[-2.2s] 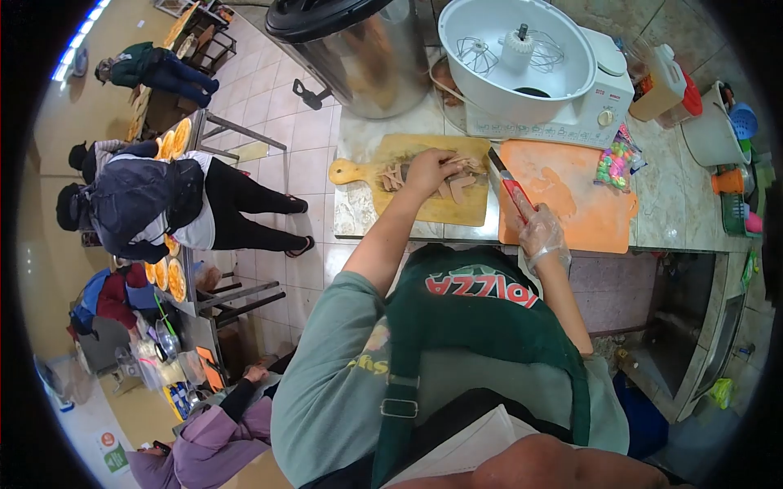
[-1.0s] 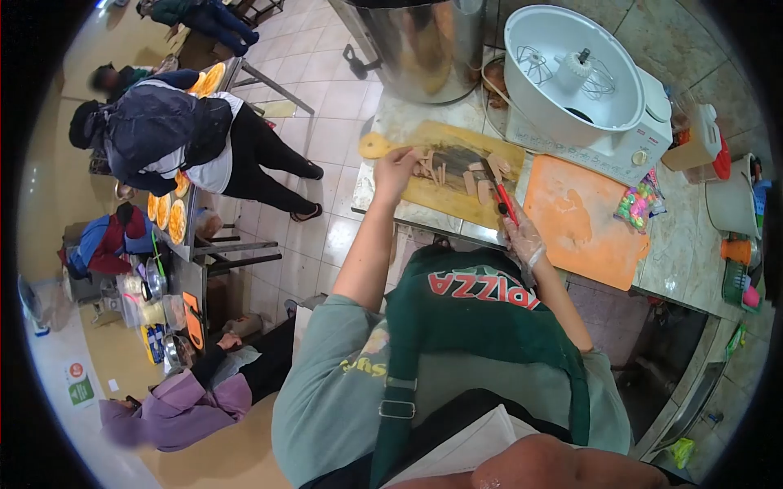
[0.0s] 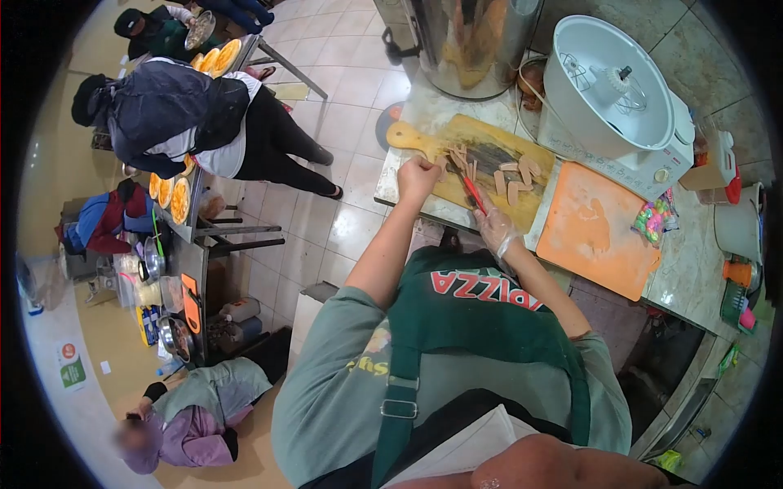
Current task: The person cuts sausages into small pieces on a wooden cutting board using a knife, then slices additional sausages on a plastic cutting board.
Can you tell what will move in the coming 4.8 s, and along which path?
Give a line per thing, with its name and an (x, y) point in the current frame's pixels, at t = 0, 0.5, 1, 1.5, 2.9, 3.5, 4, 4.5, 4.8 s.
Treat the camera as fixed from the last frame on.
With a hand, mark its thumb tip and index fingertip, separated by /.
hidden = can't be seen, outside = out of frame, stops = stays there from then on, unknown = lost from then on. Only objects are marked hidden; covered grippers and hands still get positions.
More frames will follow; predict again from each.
red-handled knife: (467, 182) (459, 185) (456, 181) (469, 202) (467, 201) (457, 189) (476, 208) (477, 182) (500, 182)
left hand: (438, 168)/(429, 170) (441, 168)/(433, 166) (441, 169)/(435, 167) (441, 170)/(436, 172) (440, 171)/(436, 172) (441, 170)/(436, 172) (440, 170)/(436, 171) (441, 162)/(438, 154) (463, 192)/(466, 181)
right hand: (478, 211)/(479, 184) (468, 219)/(470, 188) (465, 227)/(464, 183) (483, 244)/(478, 205) (484, 239)/(477, 203) (470, 231)/(464, 191) (492, 241)/(486, 209) (493, 221)/(488, 191) (504, 214)/(511, 183)

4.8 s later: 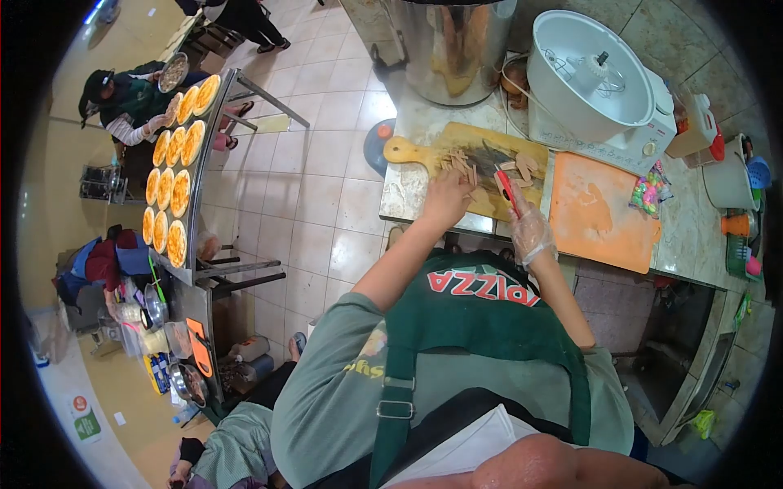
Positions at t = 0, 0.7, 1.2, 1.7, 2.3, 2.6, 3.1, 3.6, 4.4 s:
red-handled knife: (503, 181) (513, 188) (514, 198) (517, 193) (514, 194) (493, 180) (481, 175) (486, 182) (490, 183)
left hand: (468, 197)/(468, 185) (462, 175)/(443, 159) (461, 171)/(457, 138) (468, 163)/(472, 150) (463, 165)/(452, 161) (459, 175)/(446, 149) (441, 168)/(441, 151) (437, 161)/(441, 145) (458, 165)/(455, 147)
right hand: (511, 211)/(514, 180) (519, 220)/(525, 188) (520, 228)/(526, 199) (523, 227)/(530, 198) (519, 226)/(525, 197) (502, 209)/(505, 182) (495, 206)/(490, 181) (495, 213)/(495, 185) (496, 215)/(499, 187)

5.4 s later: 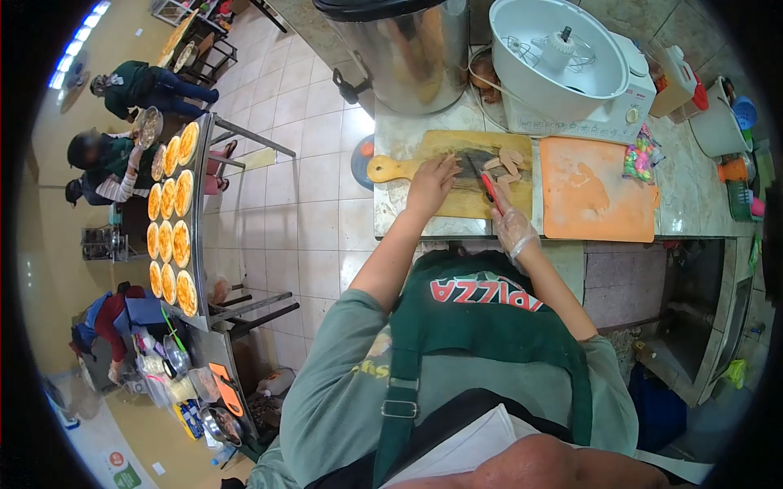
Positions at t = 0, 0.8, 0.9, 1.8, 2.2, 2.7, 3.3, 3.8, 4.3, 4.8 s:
red-handled knife: (486, 182) (477, 185) (476, 186) (482, 202) (473, 191) (481, 204) (468, 184) (480, 196) (469, 191) (483, 201)
left hand: (453, 180)/(452, 158) (454, 179)/(453, 162) (454, 179)/(454, 163) (456, 176)/(456, 170) (456, 175)/(454, 166) (454, 176)/(451, 170) (455, 178)/(451, 175) stops
right hand: (496, 211)/(497, 180) (486, 214)/(487, 188) (486, 217)/(485, 190) (496, 234)/(493, 206) (486, 222)/(483, 194) (495, 236)/(492, 208) (485, 220)/(479, 190) (494, 230)/(490, 199) (486, 229)/(479, 195) (500, 229)/(494, 201)

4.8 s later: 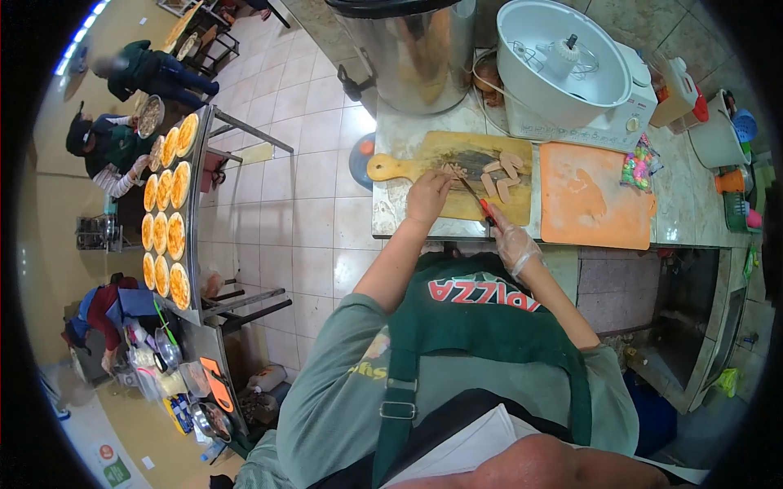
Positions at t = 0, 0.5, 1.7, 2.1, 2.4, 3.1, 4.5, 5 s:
red-handled knife: (482, 203) (461, 185) (469, 203) (473, 202) (463, 193) (477, 209) (472, 206) (465, 200)
right hand: (498, 231)/(493, 204) (479, 220)/(470, 186) (485, 241)/(477, 202) (488, 237)/(481, 202) (484, 234)/(471, 192) (493, 243)/(487, 210) (493, 229)/(478, 199) (486, 227)/(469, 193)

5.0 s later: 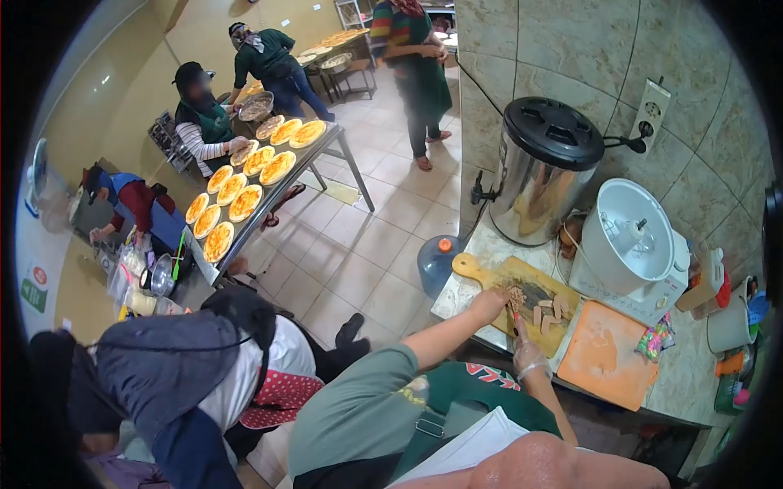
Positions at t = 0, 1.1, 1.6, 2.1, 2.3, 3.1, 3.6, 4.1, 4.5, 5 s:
right hand: (520, 346)/(521, 314) (516, 347)/(521, 315) (520, 362)/(523, 331) (514, 355)/(519, 316) (508, 348)/(515, 309) (514, 355)/(519, 319) (516, 364)/(518, 331) (502, 354)/(511, 315) (505, 359)/(516, 326) (509, 360)/(516, 326)

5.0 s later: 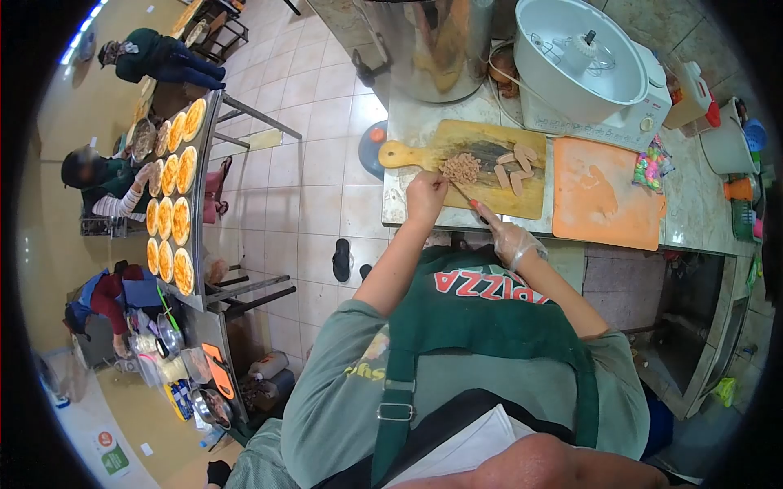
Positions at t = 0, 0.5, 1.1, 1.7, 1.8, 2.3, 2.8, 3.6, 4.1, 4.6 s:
red-handled knife: (472, 203) (463, 197) (461, 196) (461, 196) (460, 197) (486, 189) (500, 189) (620, 190) (654, 206) (617, 229)
pair of sausage pieces: (525, 156) (525, 156) (525, 156) (525, 156) (525, 156) (525, 156) (525, 156) (525, 156) (520, 151) (573, 176)
left hand: (443, 183)/(441, 182) (442, 182)/(441, 181) (441, 183)/(440, 182) (440, 184)/(436, 183) (441, 185)/(436, 183) (456, 178)/(450, 169) (456, 177)/(445, 163) (510, 154)/(506, 136) (522, 162)/(521, 149) (580, 181)/(571, 172)
right hand: (491, 240)/(481, 200) (483, 238)/(474, 195) (481, 237)/(472, 194) (485, 240)/(471, 196) (485, 242)/(471, 197) (495, 217)/(493, 190) (506, 217)/(506, 187) (612, 214)/(618, 196) (643, 225)/(649, 212) (612, 248)/(619, 233)

